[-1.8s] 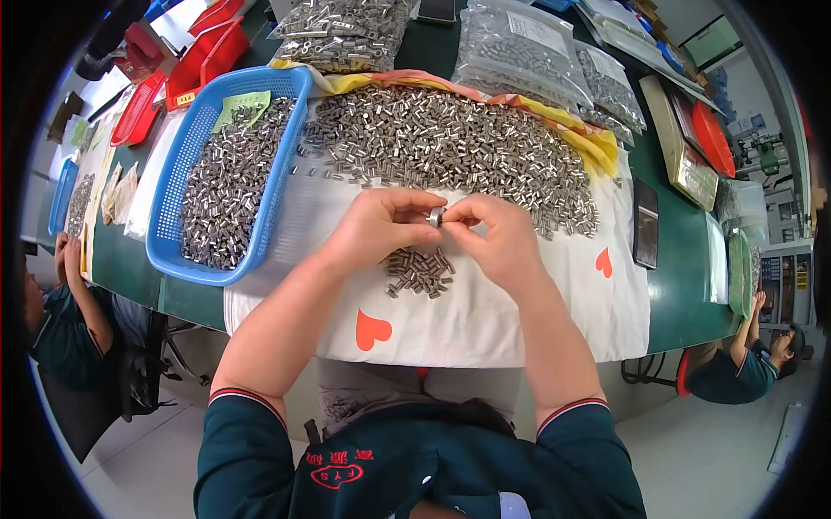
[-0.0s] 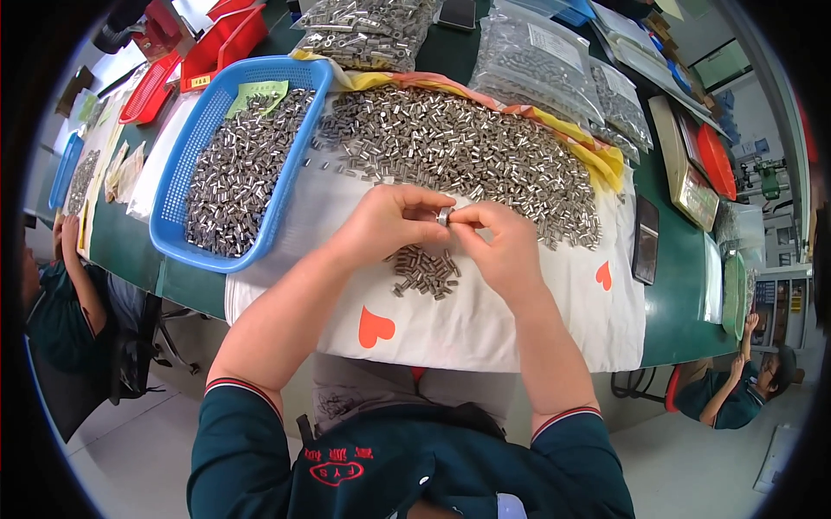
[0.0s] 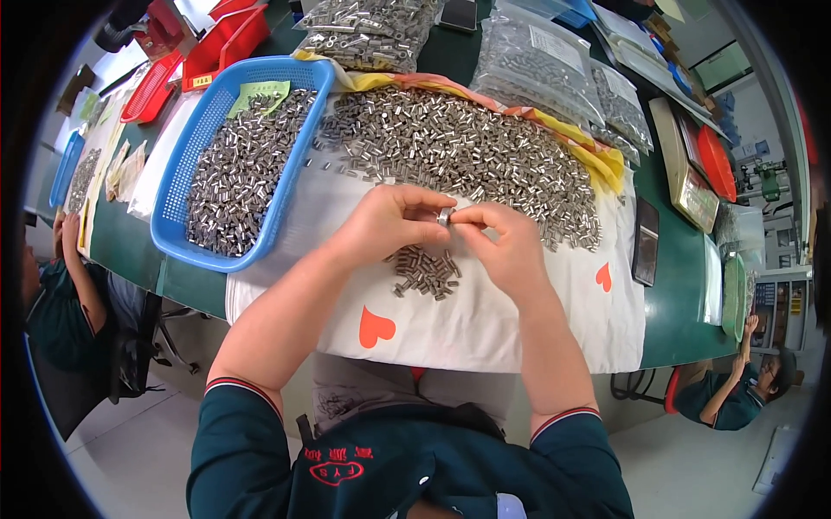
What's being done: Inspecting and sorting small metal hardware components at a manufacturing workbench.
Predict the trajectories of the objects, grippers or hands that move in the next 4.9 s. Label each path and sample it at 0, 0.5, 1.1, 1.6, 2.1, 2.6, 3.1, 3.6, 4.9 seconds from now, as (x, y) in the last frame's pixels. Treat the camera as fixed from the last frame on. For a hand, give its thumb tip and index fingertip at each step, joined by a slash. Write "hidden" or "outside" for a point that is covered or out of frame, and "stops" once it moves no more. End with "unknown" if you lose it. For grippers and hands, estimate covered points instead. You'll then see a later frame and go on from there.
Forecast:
silver metal ring gauge: (444, 217) (458, 266) (448, 212) (447, 216) (458, 257) (447, 213) (445, 215) (452, 265) (438, 220)
small metal sleeve: hidden hidden hidden hidden (480, 200) (460, 216) (451, 219) hidden hidden
left hand: (445, 235)/(450, 209) (449, 283)/(464, 253) (445, 230)/(452, 201) (446, 231)/(451, 205) (452, 270)/(461, 242) (445, 231)/(452, 205) (442, 233)/(449, 205) (445, 280)/(458, 253) (437, 236)/(442, 210)
right hand: (463, 230)/(464, 223) (479, 201)/(478, 197) (471, 223)/(468, 212) (462, 224)/(464, 219) (487, 206)/(485, 201) (468, 222)/(468, 219) (459, 226)/(461, 216) (493, 206)/(496, 201) (454, 232)/(459, 228)

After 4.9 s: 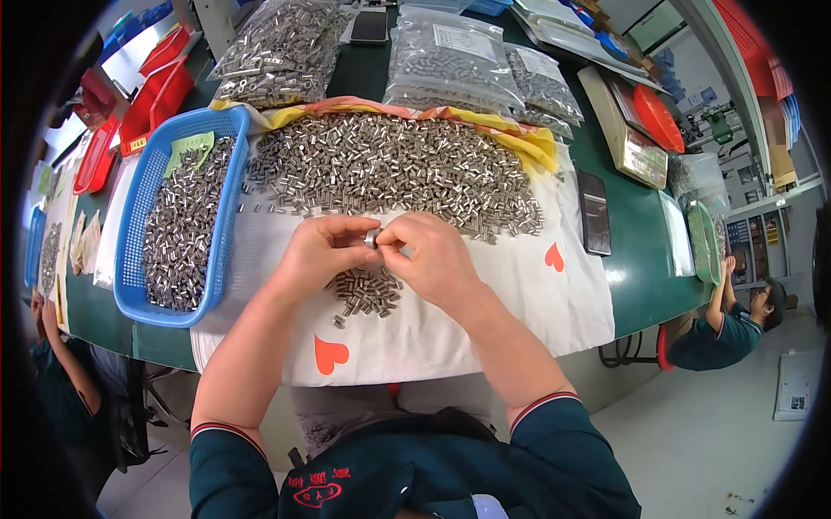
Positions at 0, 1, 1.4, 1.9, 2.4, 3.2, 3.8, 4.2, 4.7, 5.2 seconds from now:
silver metal ring gauge: (371, 237) (381, 248) (379, 234) (379, 235) (382, 237) (388, 257) (380, 233) (380, 244) (380, 239) (379, 233)
left hand: (372, 253)/(375, 226) (382, 266)/(388, 237) (377, 250)/(382, 221) (374, 252)/(379, 223) (377, 256)/(382, 227) (384, 278)/(392, 250) (380, 250)/(384, 222) (380, 260)/(386, 230) (379, 260)/(386, 231) (379, 249)/(383, 221)
right hand: (386, 247)/(390, 241) (415, 217)/(417, 213) (392, 242)/(393, 233) (395, 243)/(396, 237) (393, 246)/(394, 240) (424, 224)/(429, 221) (395, 241)/(393, 235) (399, 243)/(399, 234) (423, 227)/(425, 220) (397, 240)/(395, 233)

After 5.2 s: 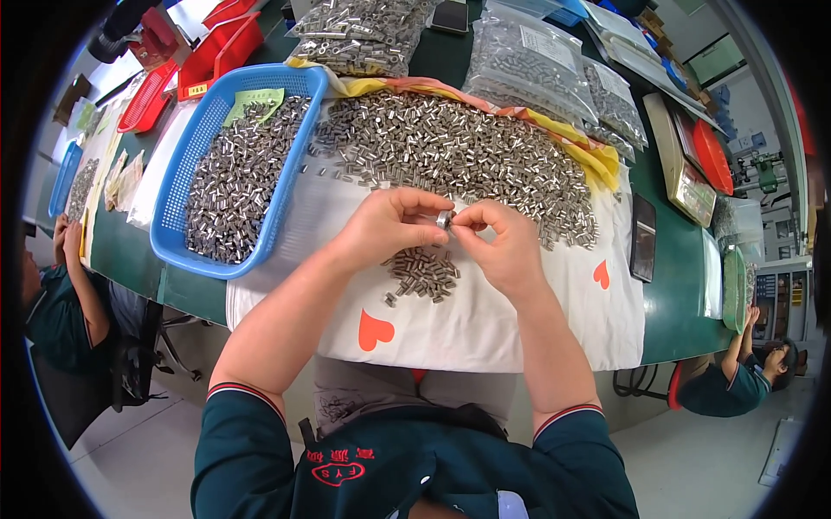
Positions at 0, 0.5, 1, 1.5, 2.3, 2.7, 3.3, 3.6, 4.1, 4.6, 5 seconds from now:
silver metal ring gauge: (444, 219) (445, 228) (453, 287) (449, 277) (420, 231) (435, 245) (441, 219) (441, 220) (445, 224) (451, 255) (447, 237)
left hand: (442, 235)/(449, 208) (443, 244)/(452, 217) (443, 303)/(456, 277) (441, 294)/(455, 268) (415, 249)/(430, 219) (428, 259)/(439, 235) (439, 232)/(448, 205) (438, 236)/(446, 207) (441, 239)/(449, 212) (443, 267)/(455, 238) (444, 254)/(455, 227)
right hand: (461, 229)/(460, 222) (463, 233)/(463, 222) (425, 176)/(422, 161) (521, 172)/(519, 159) (462, 215)/(459, 212) (453, 200)/(456, 196) (460, 229)/(459, 220) (455, 232)/(456, 223) (457, 234)/(459, 226) (485, 225)/(485, 216) (476, 220)/(477, 217)

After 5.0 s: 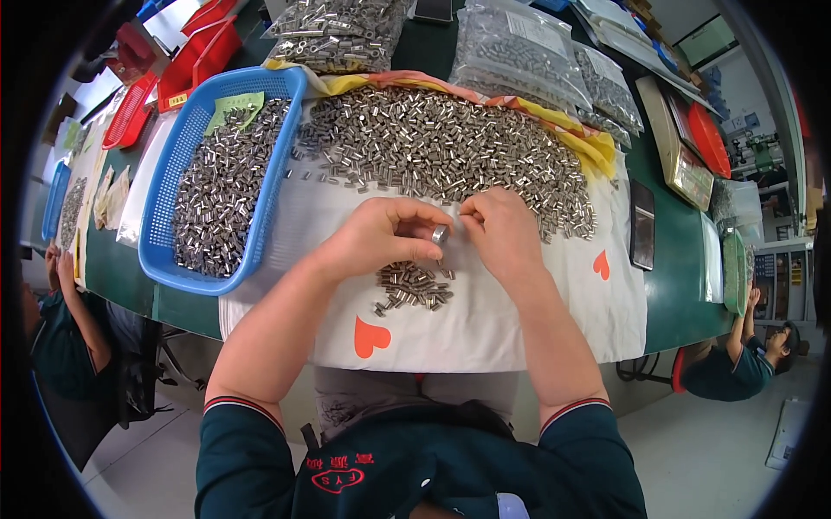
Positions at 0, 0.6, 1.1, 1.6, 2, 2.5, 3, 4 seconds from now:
silver metal ring gauge: (439, 235) (437, 221) (439, 231) (443, 241) (437, 220) (439, 223) (433, 235) (407, 211)
left hand: (436, 253)/(447, 224) (434, 239)/(440, 209) (438, 249)/(444, 216) (440, 262)/(448, 232) (432, 242)/(441, 210) (435, 240)/(439, 211) (434, 260)/(439, 227) (403, 228)/(411, 195)
right hand: (468, 215)/(469, 212) (453, 233)/(453, 223) (457, 232)/(456, 223) (477, 214)/(481, 213) (466, 224)/(467, 220) (454, 234)/(455, 228) (454, 221)/(457, 204) (436, 220)/(435, 213)

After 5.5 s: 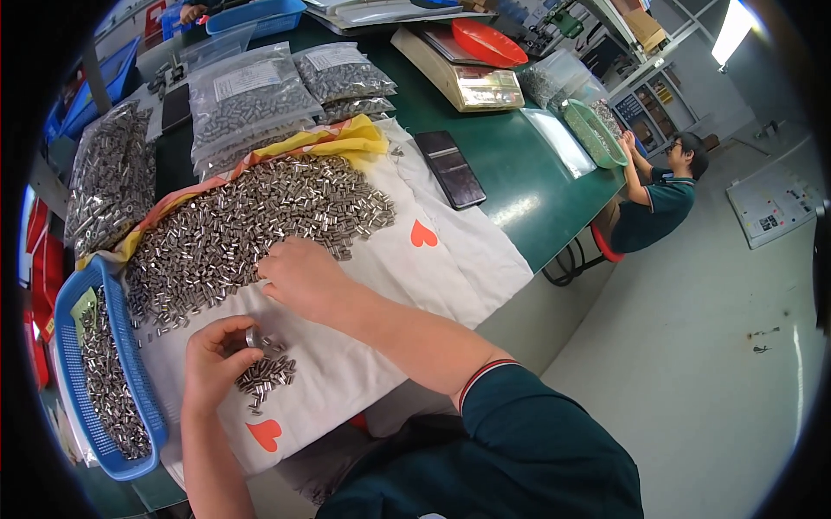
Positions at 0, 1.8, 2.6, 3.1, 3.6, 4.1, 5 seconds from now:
silver metal ring gauge: (252, 337) (252, 323) (246, 332) (221, 318) (223, 317) (238, 336) (218, 310)
left hand: (258, 356)/(249, 323) (258, 339)/(252, 310) (253, 352)/(247, 320) (228, 333)/(216, 302) (228, 332)/(219, 303) (244, 352)/(236, 318) (219, 326)/(217, 300)
right hand: (261, 298)/(270, 284) (263, 319)/(259, 307) (269, 282)/(271, 283) (238, 320)/(238, 312) (240, 320)/(240, 314) (256, 328)/(254, 312) (233, 271)/(235, 271)

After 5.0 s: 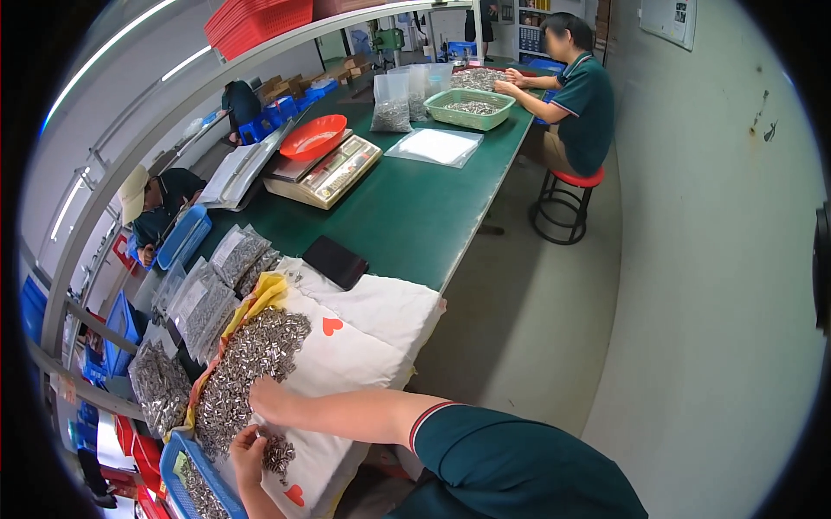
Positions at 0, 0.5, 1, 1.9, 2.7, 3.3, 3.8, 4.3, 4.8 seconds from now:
silver metal ring gauge: (260, 432) (268, 432) (259, 425) (257, 431) (247, 430) (266, 446) (275, 432) (287, 430) (259, 417)
left hand: (265, 442)/(257, 427) (270, 441)/(263, 426) (263, 433)/(253, 418) (264, 438)/(253, 422) (250, 436)/(248, 424) (272, 454)/(267, 442) (280, 440)/(272, 425) (290, 440)/(285, 424) (263, 425)/(256, 410)
right hand: (258, 405)/(260, 405) (267, 406)/(270, 404) (254, 420)/(253, 419) (258, 428)/(257, 425) (256, 433)/(256, 429) (266, 443)/(260, 430) (274, 389)/(274, 387) (269, 388)/(270, 388) (264, 415)/(258, 413)

